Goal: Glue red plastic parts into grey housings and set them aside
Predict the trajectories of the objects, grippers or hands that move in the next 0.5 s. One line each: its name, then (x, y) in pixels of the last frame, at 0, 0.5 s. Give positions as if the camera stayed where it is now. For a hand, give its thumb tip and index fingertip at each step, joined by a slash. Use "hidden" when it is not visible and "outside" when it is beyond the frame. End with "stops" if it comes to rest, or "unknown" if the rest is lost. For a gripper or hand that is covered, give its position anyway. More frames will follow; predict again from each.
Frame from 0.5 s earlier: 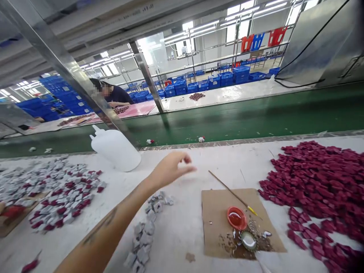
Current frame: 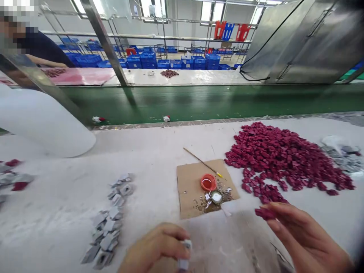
grey plastic housing: (184, 255) (209, 258)
small red plastic part: (264, 214) (217, 198)
left hand: (183, 257)/(188, 257) (208, 259)/(206, 250)
right hand: (270, 220)/(266, 211) (226, 201)/(216, 197)

